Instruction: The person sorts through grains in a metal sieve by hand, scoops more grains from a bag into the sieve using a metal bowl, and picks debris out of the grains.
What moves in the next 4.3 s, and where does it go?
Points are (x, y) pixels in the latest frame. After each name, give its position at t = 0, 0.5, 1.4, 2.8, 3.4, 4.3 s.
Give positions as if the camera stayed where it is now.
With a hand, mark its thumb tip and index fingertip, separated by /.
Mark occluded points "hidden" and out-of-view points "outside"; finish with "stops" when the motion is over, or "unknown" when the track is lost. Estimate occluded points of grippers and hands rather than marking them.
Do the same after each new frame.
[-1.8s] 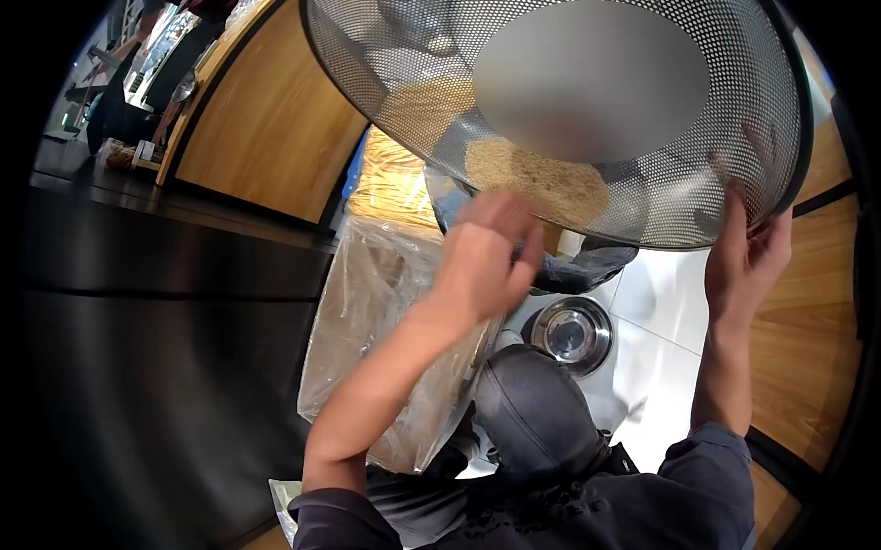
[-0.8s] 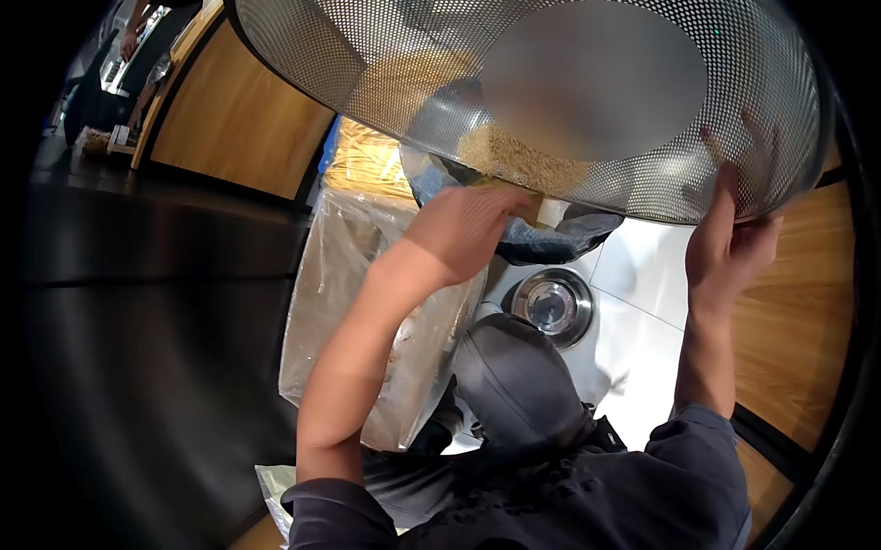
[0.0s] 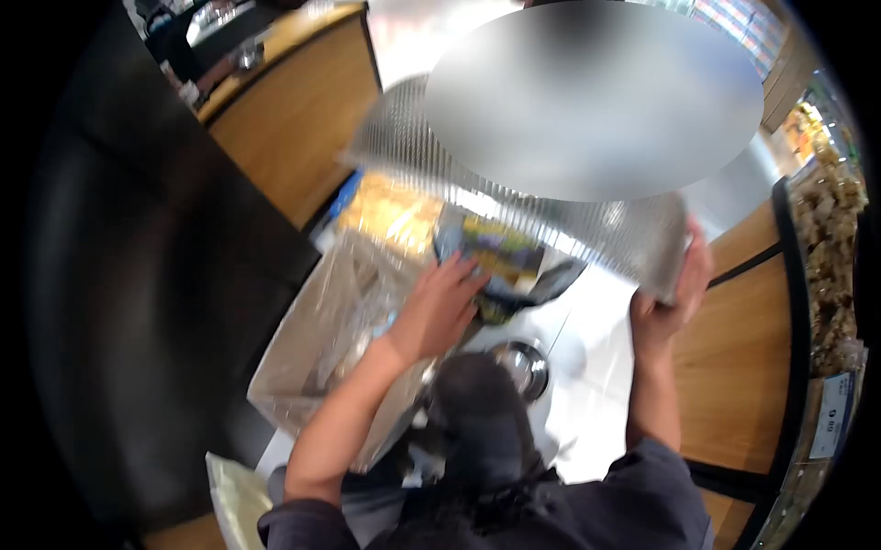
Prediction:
large metal mesh sieve: (530, 192) (520, 115) (327, 392) (349, 365) (335, 365) (335, 365)
small steel bowl: (519, 371) (519, 371) hidden hidden (514, 361) (612, 364)
pale yellow grain sack: (237, 502) (237, 502) (237, 502) (237, 502) (237, 502) outside
left hand: (471, 310)/(486, 272) (394, 365)/(390, 331) (300, 449)/(283, 433) (340, 431)/(317, 426) (268, 483)/(241, 478) outside
right hand: (659, 252)/(690, 228) (645, 243)/(663, 213) (383, 384)/(393, 347) (546, 355)/(539, 372) (526, 389)/(529, 391) (666, 374)/(657, 356)

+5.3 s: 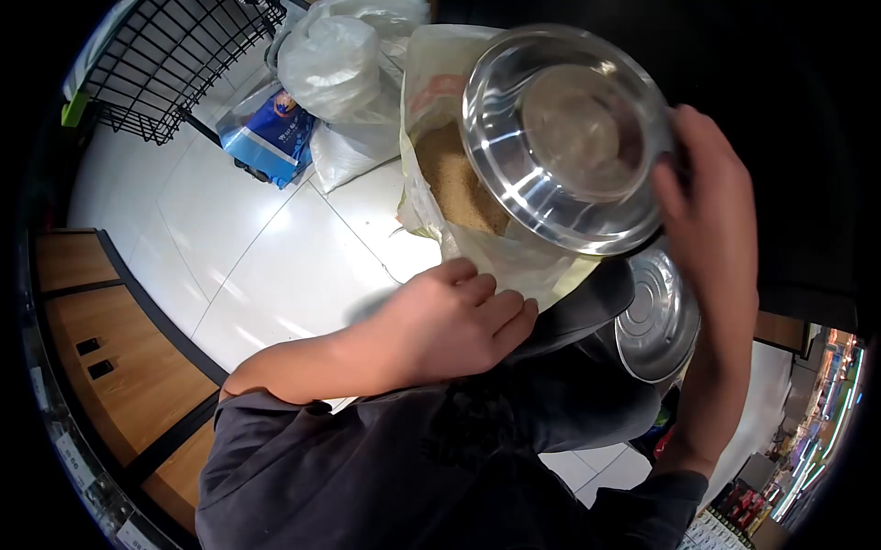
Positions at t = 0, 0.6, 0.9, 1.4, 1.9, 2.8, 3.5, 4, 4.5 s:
small steel bowl: (570, 139) hidden hidden hidden (471, 184) (507, 163) (461, 232) (475, 172) (527, 174)
pale yellow grain sack: (465, 186) (483, 149) (468, 159) (485, 154) (529, 172) (526, 155) (502, 181) (506, 180) (524, 156)
left hand: (491, 325)/(517, 304) (487, 269)/(488, 265) (463, 228)/(467, 213) (436, 240)/(439, 240) (454, 225)/(469, 224) (443, 240)/(451, 229) (461, 256)/(453, 257) (471, 232)/(479, 215) (501, 215)/(486, 206)
right hand: (669, 160)/(672, 133) (482, 151)/(478, 140) (457, 176)/(470, 139) (476, 168)/(479, 146) (494, 179)/(498, 164) (557, 168)/(550, 137) (497, 173)/(498, 159) (518, 151)/(515, 140) (590, 153)/(584, 138)

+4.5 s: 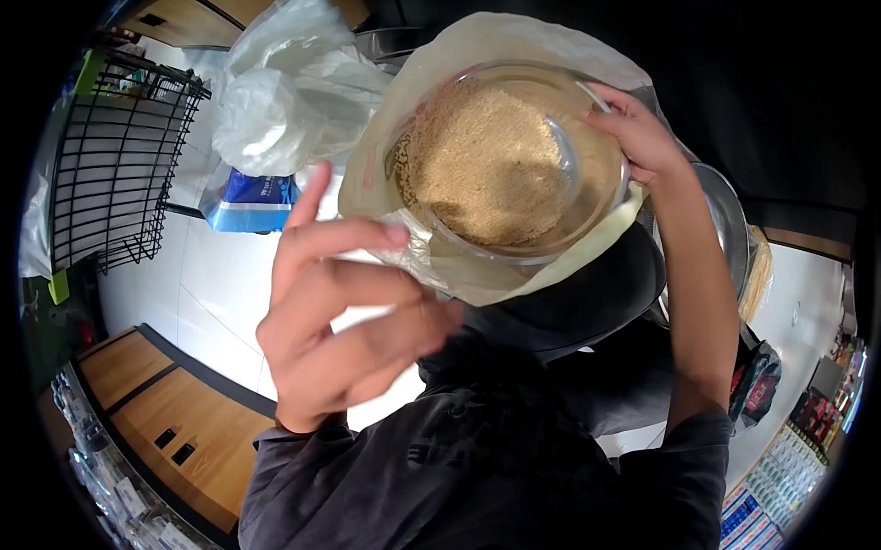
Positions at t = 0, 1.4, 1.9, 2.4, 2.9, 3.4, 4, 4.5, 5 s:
large metal mesh sieve: (723, 234) (723, 234) (723, 234) (701, 250) (701, 254) (694, 253) (689, 251) (680, 248) (673, 243)
small steel bowl: (512, 162) (693, 216) (730, 288) (734, 276) (754, 283) (764, 275) (744, 372) (650, 432) hidden
pale yellow grain sack: (489, 165) (557, 118) stops
left hand: (447, 321)/(425, 316) outside/(737, 511) (734, 253)/(734, 235) (682, 197)/(660, 184) (691, 207)/(676, 204) (674, 209)/(665, 202) (665, 195)/(659, 190) (656, 183)/(651, 177) (649, 181)/(652, 165)
right hand: (577, 115)/(566, 94) (778, 248)/(775, 224) (759, 327)/(762, 314) (755, 312)/(760, 302) (766, 309)/(779, 303) (769, 301)/(779, 286) (735, 411)/(741, 412) (634, 455)/(640, 452) (582, 397)/(580, 391)

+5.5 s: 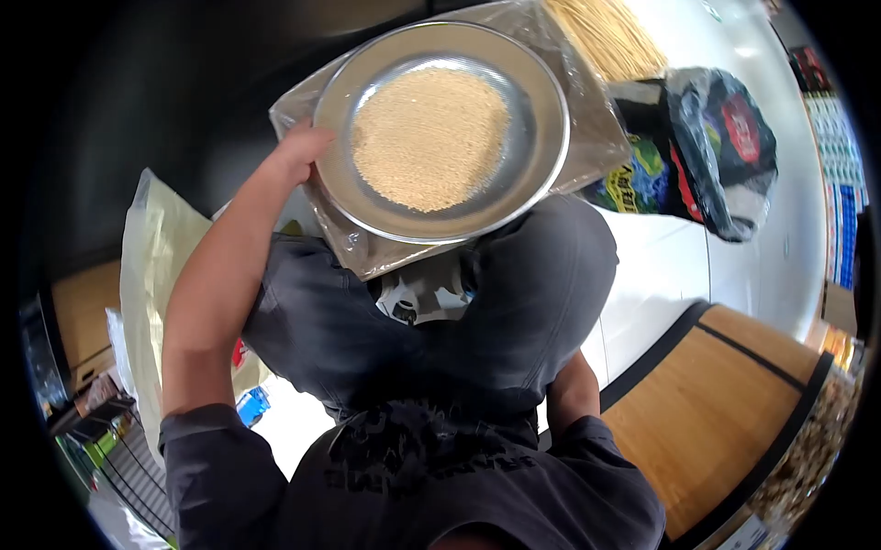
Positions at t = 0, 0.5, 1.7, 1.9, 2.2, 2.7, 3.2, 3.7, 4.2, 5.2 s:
large metal mesh sieve: (440, 133) (439, 133) (439, 128) (439, 125) (422, 108) (404, 120) (427, 119) (398, 129) (418, 129) (415, 142)
left hand: (336, 133)/(332, 120) (447, 132)/(427, 102) (333, 127)/(322, 101) (322, 124)/(319, 103) (307, 108)/(297, 83) (284, 126)/(280, 98) (304, 117)/(293, 88) (284, 121)/(284, 94) (299, 129)/(297, 99) (444, 315)/(442, 314)
right hand: (569, 306)/(567, 306) (635, 207)/(633, 202) (544, 99)/(553, 98) (546, 99)/(554, 95) (555, 84)/(561, 82) (536, 77)/(546, 74) (552, 79)/(566, 79) (531, 91)/(547, 89) (532, 98)/(547, 104) (440, 159)/(430, 155)

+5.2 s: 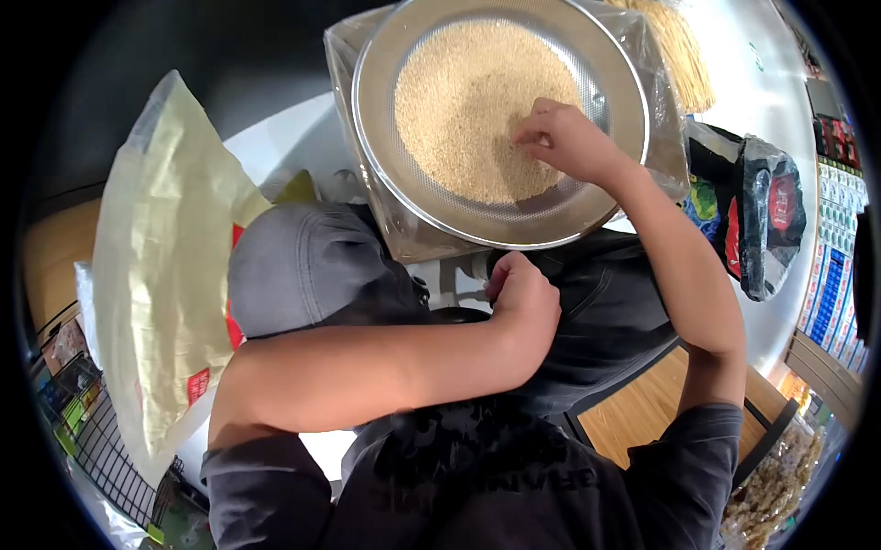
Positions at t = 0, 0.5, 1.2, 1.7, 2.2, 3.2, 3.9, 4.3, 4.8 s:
left hand: (511, 321)/(504, 318) (518, 308)/(512, 299) (514, 296)/(511, 287) (515, 302)/(516, 289) (524, 295)/(524, 278) (520, 303)/(526, 277) stops
right hand: (529, 149)/(518, 141) (520, 152)/(512, 142) (532, 126)/(533, 120) (664, 117)/(662, 124) (668, 132)/(659, 131) (584, 146)/(573, 143) (582, 147)/(571, 144) (574, 139)/(572, 131) (620, 106)/(616, 103)

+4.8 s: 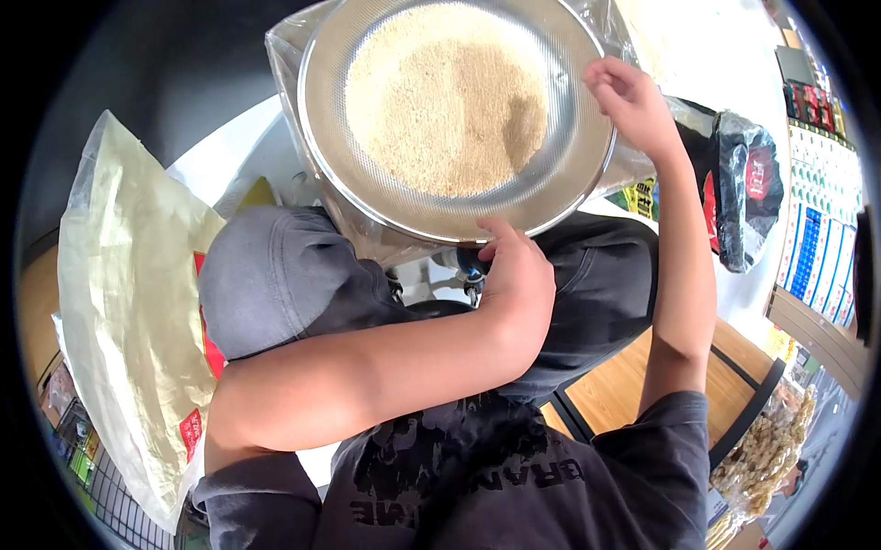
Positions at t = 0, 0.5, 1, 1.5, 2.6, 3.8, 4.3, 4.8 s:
left hand: (494, 302)/(499, 268) (494, 296)/(499, 266) (488, 305)/(491, 280) (476, 306)/(491, 271) (496, 294)/(492, 271) (493, 282)/(497, 264) (511, 221)/(507, 198) (509, 217)/(506, 207)
right hand: (588, 86)/(584, 83) (645, 96)/(643, 89) (548, 68)/(544, 55) (452, 65)/(449, 56) (455, 63)/(454, 60) (579, 5)/(576, 1) (522, 33)/(513, 29) (499, 77)/(497, 71)

